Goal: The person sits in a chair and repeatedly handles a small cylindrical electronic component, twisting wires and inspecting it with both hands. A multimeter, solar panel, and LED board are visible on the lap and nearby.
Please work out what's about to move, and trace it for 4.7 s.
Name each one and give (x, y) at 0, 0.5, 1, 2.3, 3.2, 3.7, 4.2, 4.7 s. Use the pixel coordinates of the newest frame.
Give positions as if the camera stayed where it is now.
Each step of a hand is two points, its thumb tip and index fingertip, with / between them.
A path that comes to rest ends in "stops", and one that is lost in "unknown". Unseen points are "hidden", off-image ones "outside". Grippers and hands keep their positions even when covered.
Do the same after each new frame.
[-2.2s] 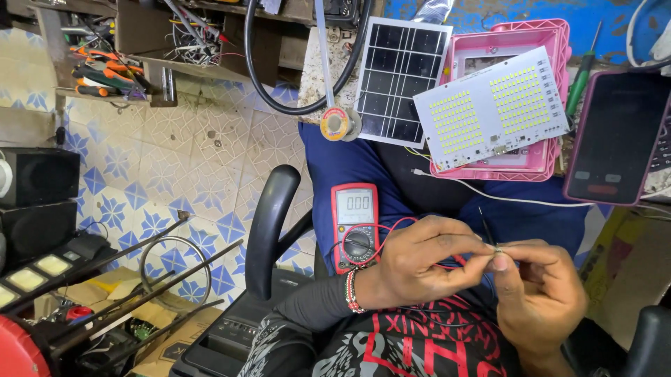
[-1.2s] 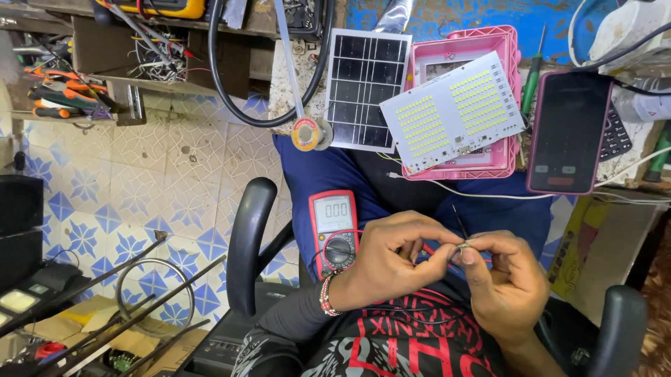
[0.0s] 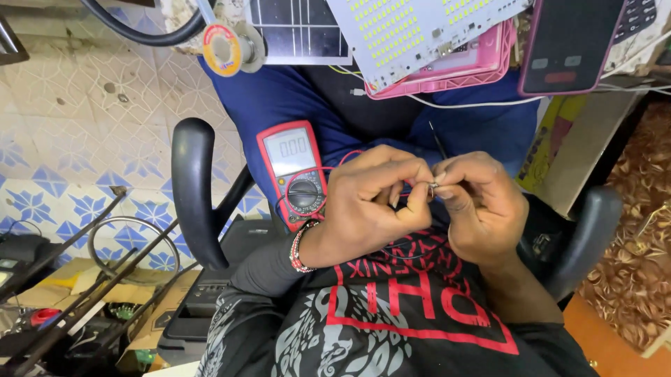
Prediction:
left hand: (422, 182)/(427, 184) (435, 188)/(434, 183) (436, 187)/(433, 179) (416, 182)/(423, 186) (429, 186)/(433, 183) (427, 182)/(428, 174) (428, 176)/(423, 170) (431, 181)/(421, 179)
right hand: (439, 180)/(439, 180) (448, 190)/(455, 178) (451, 187)/(454, 182) (440, 187)/(444, 180) (444, 183)/(446, 178) (451, 177)/(455, 173) (441, 186)/(448, 178) (448, 181)/(450, 179)

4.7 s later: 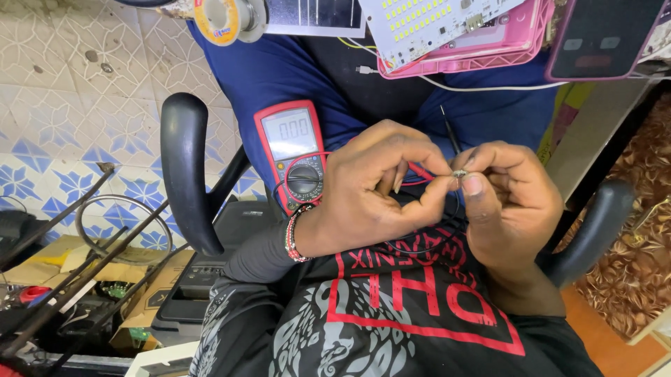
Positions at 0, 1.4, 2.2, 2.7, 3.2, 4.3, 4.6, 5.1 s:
small metal electronic component: (459, 173) (451, 170) (459, 179) (452, 189) (458, 185) (449, 174) (447, 178) (455, 181)
left hand: (452, 173)/(442, 170) (441, 174)/(440, 172) (449, 177)/(450, 167) (440, 181)/(442, 182) (446, 180)/(447, 171) (435, 169)/(438, 168) (432, 176)/(439, 174) (447, 178)/(447, 174)
right hand: (468, 172)/(469, 169) (457, 169)/(462, 163) (461, 181)/(467, 174) (460, 188)/(466, 177) (463, 187)/(474, 175) (452, 172)/(462, 166) (456, 178)/(458, 175) (462, 182)/(468, 174)

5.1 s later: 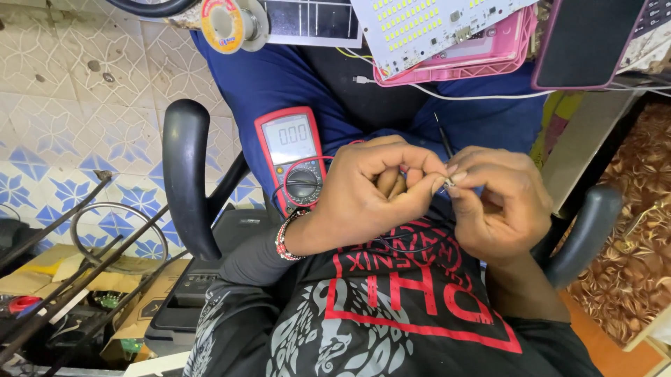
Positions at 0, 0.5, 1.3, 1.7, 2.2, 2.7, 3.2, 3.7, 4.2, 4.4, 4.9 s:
small metal electronic component: (448, 182) (450, 187) (442, 184) (439, 183) (439, 183) (433, 181) (444, 201) (446, 191) (444, 174) (445, 171) (454, 174)
left hand: (440, 179)/(440, 176) (444, 189)/(440, 179) (434, 185)/(439, 176) (430, 183)/(432, 182) (429, 180)/(433, 176) (425, 184)/(425, 179) (434, 208)/(440, 195) (433, 192)/(442, 180) (432, 177)/(438, 164) (436, 174)/(436, 167) (441, 179)/(448, 163)
right hand: (454, 183)/(460, 176) (453, 188)/(460, 182) (445, 180)/(452, 179) (441, 181)/(448, 179) (442, 174)/(448, 175) (440, 184)/(441, 178) (446, 197)/(455, 193) (458, 194)/(461, 182) (600, 109)/(599, 98) (602, 113)/(606, 96) (463, 191)/(470, 177)

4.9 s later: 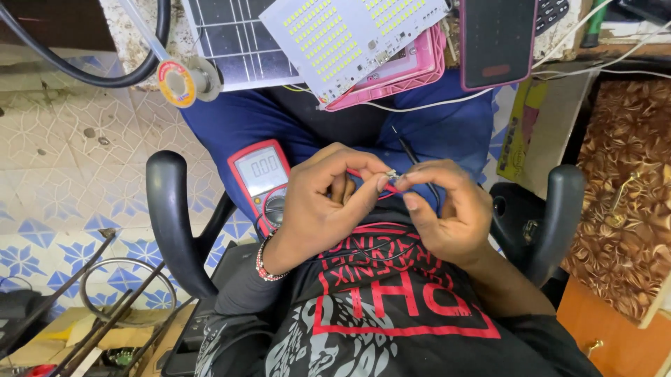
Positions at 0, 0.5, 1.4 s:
small metal electronic component: (392, 175) (397, 186) (384, 200)
left hand: (383, 181)/(384, 166) (384, 188)/(385, 176) (371, 192)/(375, 196)
right hand: (406, 189)/(412, 176) (393, 184)/(405, 178) (388, 198)/(395, 195)

